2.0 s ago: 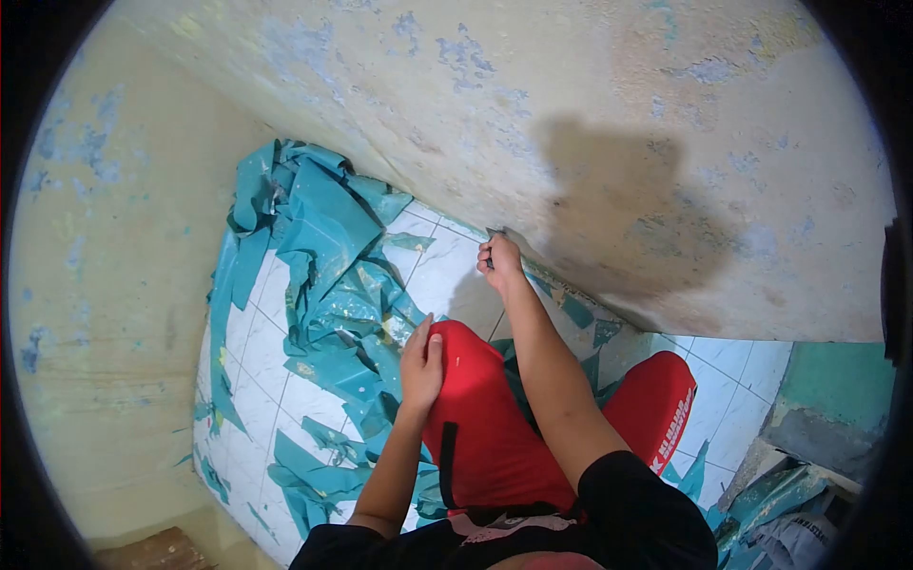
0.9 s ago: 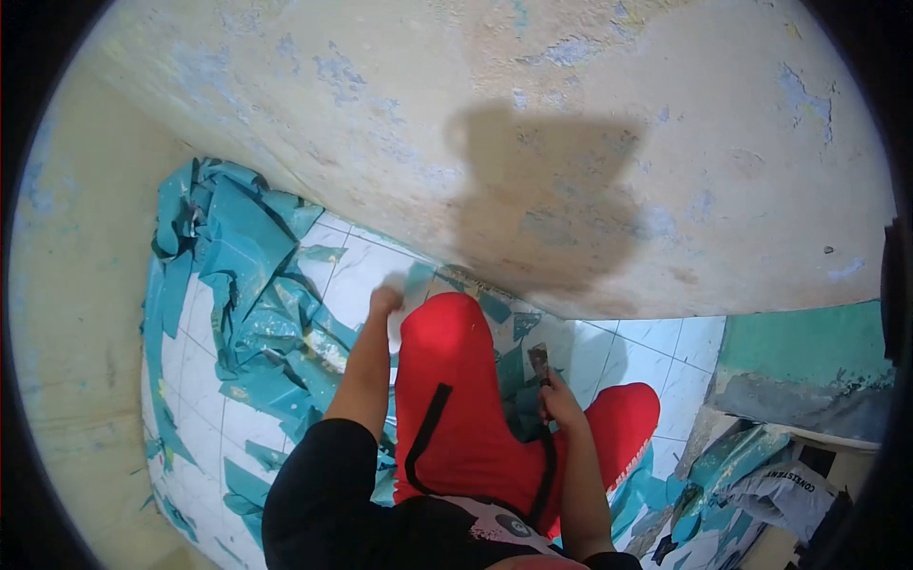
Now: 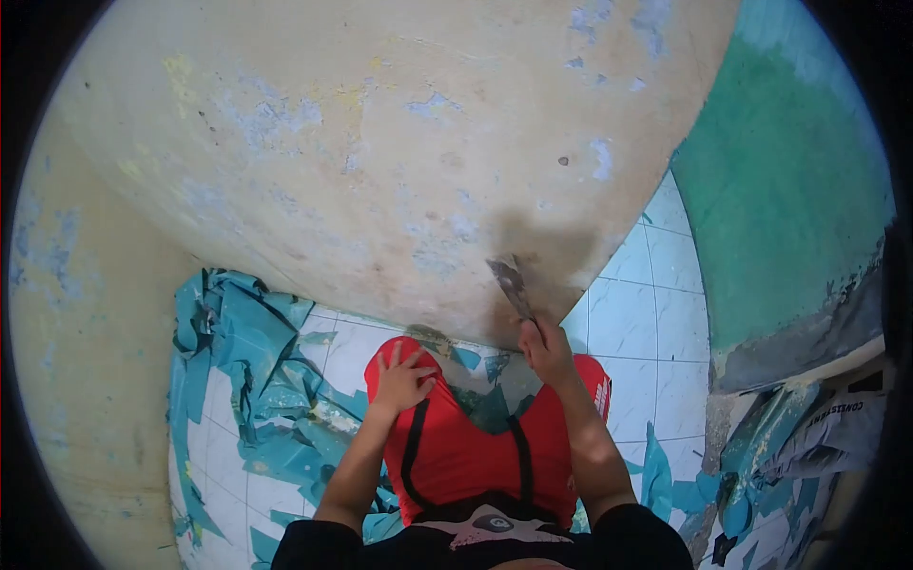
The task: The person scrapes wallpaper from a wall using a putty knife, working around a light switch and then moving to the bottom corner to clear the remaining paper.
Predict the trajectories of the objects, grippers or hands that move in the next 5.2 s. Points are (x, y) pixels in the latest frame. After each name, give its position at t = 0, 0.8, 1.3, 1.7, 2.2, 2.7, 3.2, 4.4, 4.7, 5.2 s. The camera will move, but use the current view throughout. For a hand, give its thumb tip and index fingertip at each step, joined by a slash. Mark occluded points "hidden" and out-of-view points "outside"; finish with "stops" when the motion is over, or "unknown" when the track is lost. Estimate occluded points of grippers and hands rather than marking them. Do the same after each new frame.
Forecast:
metal putty knife: (516, 295) (484, 275) (469, 264) (462, 262) hidden hidden hidden hidden hidden hidden
left hand: (434, 382)/(434, 368) (452, 402)/(444, 392) (429, 381)/(423, 361) (438, 411)/(435, 401) (379, 530)/(375, 505) outside/(302, 560) (194, 447)/(211, 437) (246, 491)/(263, 499) (247, 480)/(267, 476) (240, 478)/(258, 480)
right hand: (528, 327)/(517, 327) (494, 312)/(487, 315) (479, 301)/(474, 302) (468, 291)/(474, 291) unknown

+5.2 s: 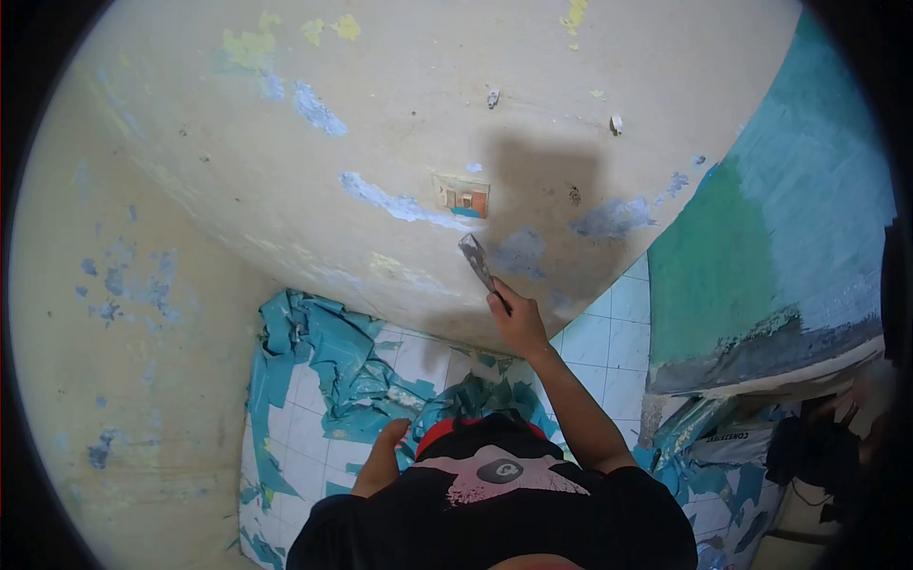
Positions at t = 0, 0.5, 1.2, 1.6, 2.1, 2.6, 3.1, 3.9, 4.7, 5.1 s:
metal putty knife: (478, 264) (553, 321) (555, 311) (552, 309) (553, 308) (550, 304) (531, 294) (560, 349) (568, 290) (571, 252)
left hand: (411, 421)/(410, 423) (408, 430)/(408, 431) (470, 378)/(467, 375) (553, 301)/(559, 314) (545, 289)/(555, 307) (545, 286)/(553, 307) (520, 286)/(533, 292) (444, 378)/(446, 380) (564, 286)/(576, 305) (565, 252)/(583, 269)
right hand: (495, 300)/(499, 282) (557, 345)/(549, 343) (556, 330)/(549, 336) (555, 325)/(544, 335) (554, 324)/(546, 331) (550, 321)/(542, 329) (542, 314)/(537, 317) (561, 376)/(568, 365) (566, 320)/(564, 308) (573, 293)/(569, 282)

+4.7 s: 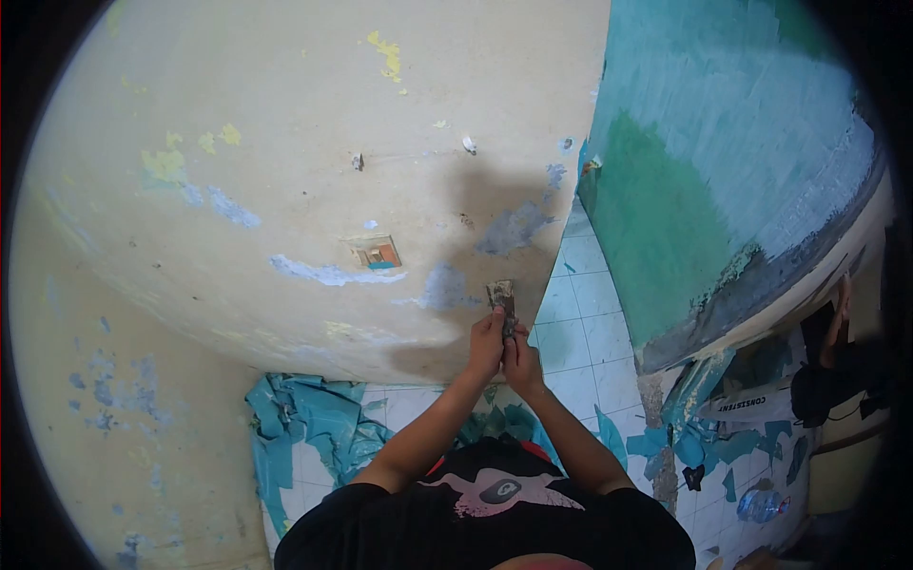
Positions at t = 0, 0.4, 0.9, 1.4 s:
metal putty knife: (504, 308) (489, 272) (485, 295) (445, 224)
left hand: (497, 305)/(516, 319) (481, 274)/(505, 284) (479, 293)/(498, 310) (434, 229)/(466, 243)
right hand: (510, 336)/(506, 326) (502, 310)/(498, 301) (490, 327)/(485, 326) (464, 277)/(461, 263)

